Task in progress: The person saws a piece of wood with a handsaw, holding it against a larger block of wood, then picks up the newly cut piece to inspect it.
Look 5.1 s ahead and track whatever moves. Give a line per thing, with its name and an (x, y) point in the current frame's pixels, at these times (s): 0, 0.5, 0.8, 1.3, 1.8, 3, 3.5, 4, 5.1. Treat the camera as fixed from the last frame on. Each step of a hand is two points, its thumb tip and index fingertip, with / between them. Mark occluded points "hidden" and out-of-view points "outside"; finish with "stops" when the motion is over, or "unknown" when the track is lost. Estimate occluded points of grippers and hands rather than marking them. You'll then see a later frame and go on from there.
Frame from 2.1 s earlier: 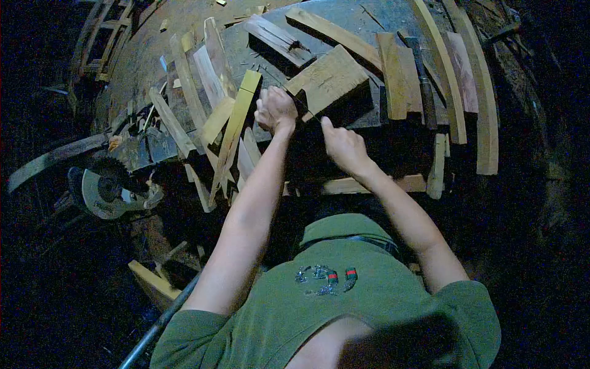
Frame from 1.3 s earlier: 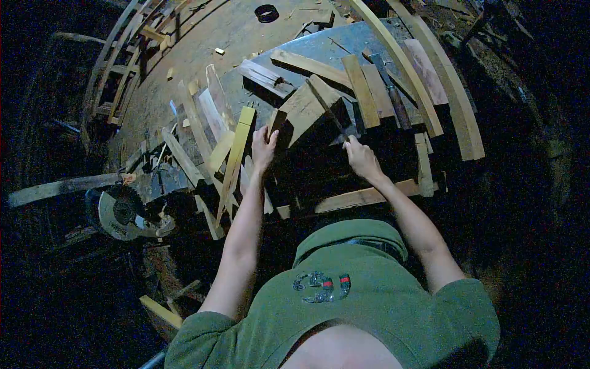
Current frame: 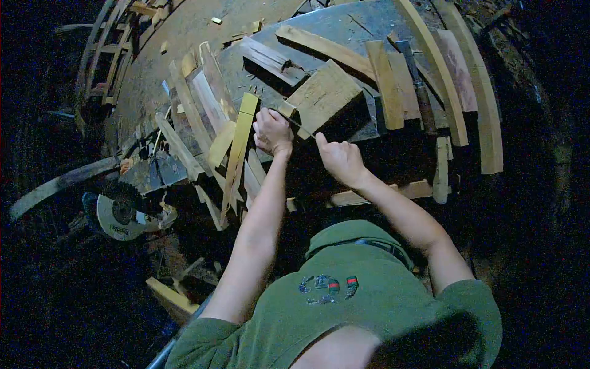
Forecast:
narrow-bladed handsaw: (295, 124) (285, 116) (299, 127) (300, 127) (296, 125) (283, 115) (285, 116) (288, 118) (298, 124)
right hand: (326, 145)/(325, 143) (310, 131)/(307, 128) (331, 151)/(330, 147) (332, 153)/(332, 148) (330, 153)/(329, 148) (310, 134)/(307, 125) (314, 137)/(313, 130) (314, 139)/(315, 133) (330, 156)/(329, 149)

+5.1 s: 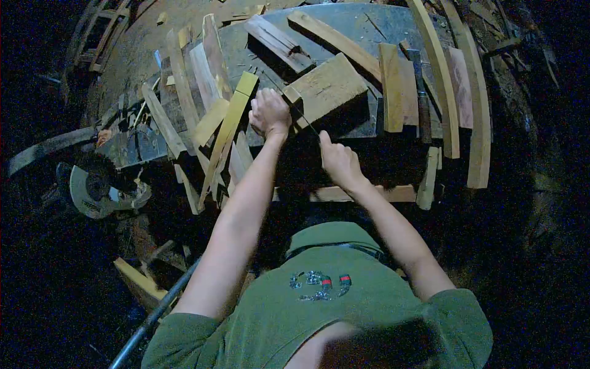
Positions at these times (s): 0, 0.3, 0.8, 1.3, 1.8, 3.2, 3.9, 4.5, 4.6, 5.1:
narrow-bladed handsaw: (299, 112) (288, 101) (276, 83) (344, 106) (326, 107) (286, 102) (306, 120) (290, 106) (283, 100) (285, 101)
left hand: (272, 92)/(270, 97) (273, 91)/(270, 94) (273, 90)/(270, 94) (286, 113)/(271, 100) (280, 106)/(277, 98) (273, 97)/(272, 101) stops
right hand: (327, 149)/(327, 142) (309, 123)/(309, 117) (301, 113)/(304, 110) (357, 146)/(362, 146) (345, 147)/(351, 148) (306, 116)/(305, 111) (335, 149)/(332, 142) (313, 127)/(311, 122) (305, 116)/(304, 112) (306, 119)/(306, 112)

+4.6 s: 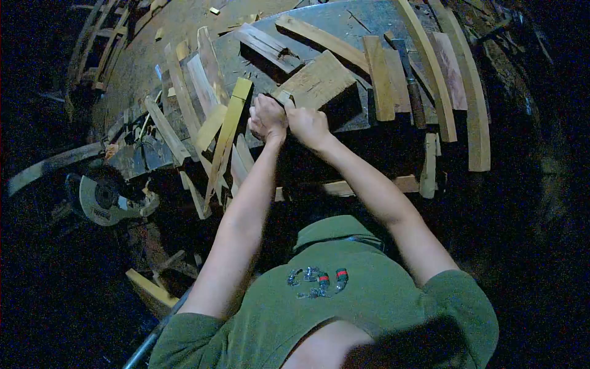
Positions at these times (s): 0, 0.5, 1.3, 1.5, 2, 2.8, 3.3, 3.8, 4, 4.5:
narrow-bladed handsaw: (275, 100) (277, 100) (276, 101) (283, 106) (285, 107) (283, 105) (279, 102) (280, 99) (290, 107) (288, 107)
right hand: (297, 113)/(295, 108) (298, 115)/(298, 109) (300, 119)/(299, 111) (311, 127)/(310, 121) (310, 126)/(310, 120) (308, 125)/(306, 120) (298, 117)/(300, 114) (300, 113)/(300, 109) (323, 133)/(321, 128) (319, 130)/(317, 127)

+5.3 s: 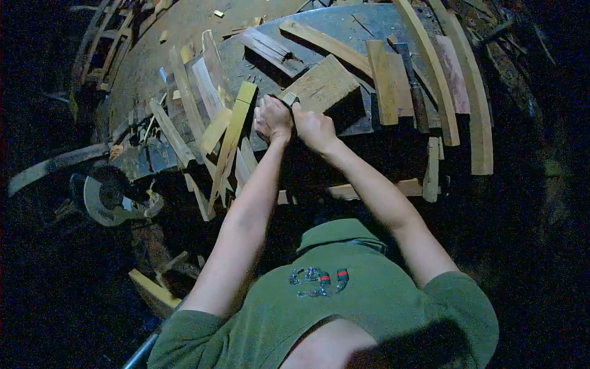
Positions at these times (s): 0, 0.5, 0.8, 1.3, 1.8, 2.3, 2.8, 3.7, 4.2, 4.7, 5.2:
narrow-bladed handsaw: (280, 101) (281, 101) (290, 109) (288, 107) (285, 105) (282, 101) (281, 101) (282, 102) (280, 100) (334, 97) (319, 109)
left hand: (272, 98)/(270, 103) (274, 99)/(272, 103) (274, 99)/(272, 103) (274, 99)/(273, 103) (274, 98)/(272, 103) (273, 99)/(272, 102) (274, 98)/(272, 103) (273, 98)/(272, 102) (275, 98)/(272, 102) (283, 107)/(275, 100) (278, 113)/(273, 102)
right hand: (302, 118)/(301, 110) (301, 115)/(301, 110) (320, 135)/(321, 131) (311, 125)/(310, 121) (309, 123)/(308, 117) (306, 118)/(303, 112) (299, 115)/(299, 111) (302, 118)/(301, 113) (298, 116)/(298, 110) (354, 134)/(358, 132) (341, 143)/(346, 141)

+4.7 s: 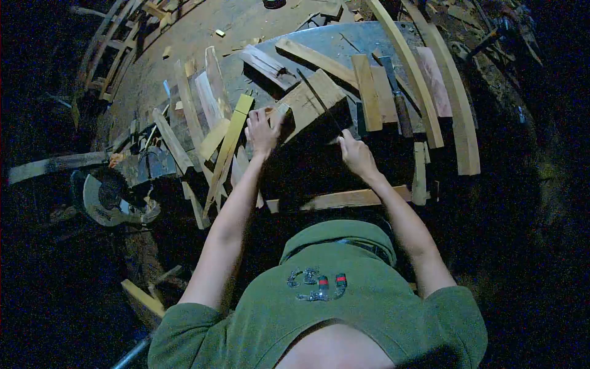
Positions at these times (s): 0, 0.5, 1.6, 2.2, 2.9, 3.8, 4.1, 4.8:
narrow-bladed handsaw: (323, 106) (309, 116) (278, 115) (279, 116) (280, 118) (289, 119) (287, 123) (293, 130)
left hand: (277, 116)/(270, 110) (272, 121)/(268, 112) (266, 109)/(263, 111) stops
right hand: (341, 139)/(345, 138) (329, 147)/(333, 145) (297, 131)/(296, 127) (303, 134)/(302, 130) (305, 141)/(302, 133) (311, 145)/(315, 142) (313, 146)/(313, 142) (321, 153)/(319, 147)

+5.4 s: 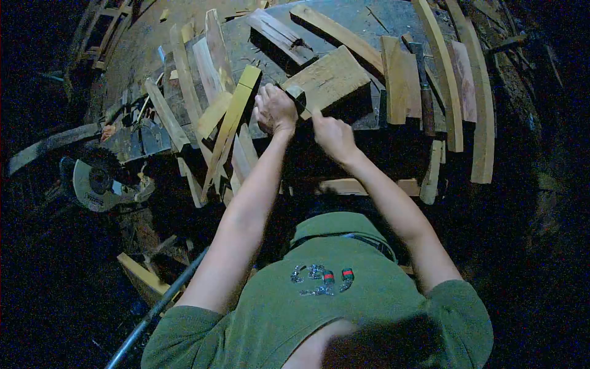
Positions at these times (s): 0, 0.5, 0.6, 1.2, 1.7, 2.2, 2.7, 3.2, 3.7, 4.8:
narrow-bladed handsaw: (296, 101) (290, 95) (287, 93) (294, 101) (300, 79) (322, 91) (300, 96) (300, 101) (306, 103) (300, 101)
left hand: (277, 88)/(274, 91) (277, 88)/(273, 91) (278, 89)/(274, 91) (278, 86)/(275, 90) (279, 85)/(274, 87) (290, 102)/(284, 92) (286, 91)/(281, 88) (281, 84)/(277, 86) (278, 84)/(277, 90) (276, 83)/(275, 88)
right hand: (319, 121)/(318, 115) (315, 118)/(315, 115) (308, 110)/(309, 107) (322, 128)/(320, 117) (315, 110)/(320, 107) (340, 130)/(347, 129) (327, 126)/(332, 126) (329, 132)/(330, 130) (334, 131)/(336, 126) (328, 130)/(325, 124)

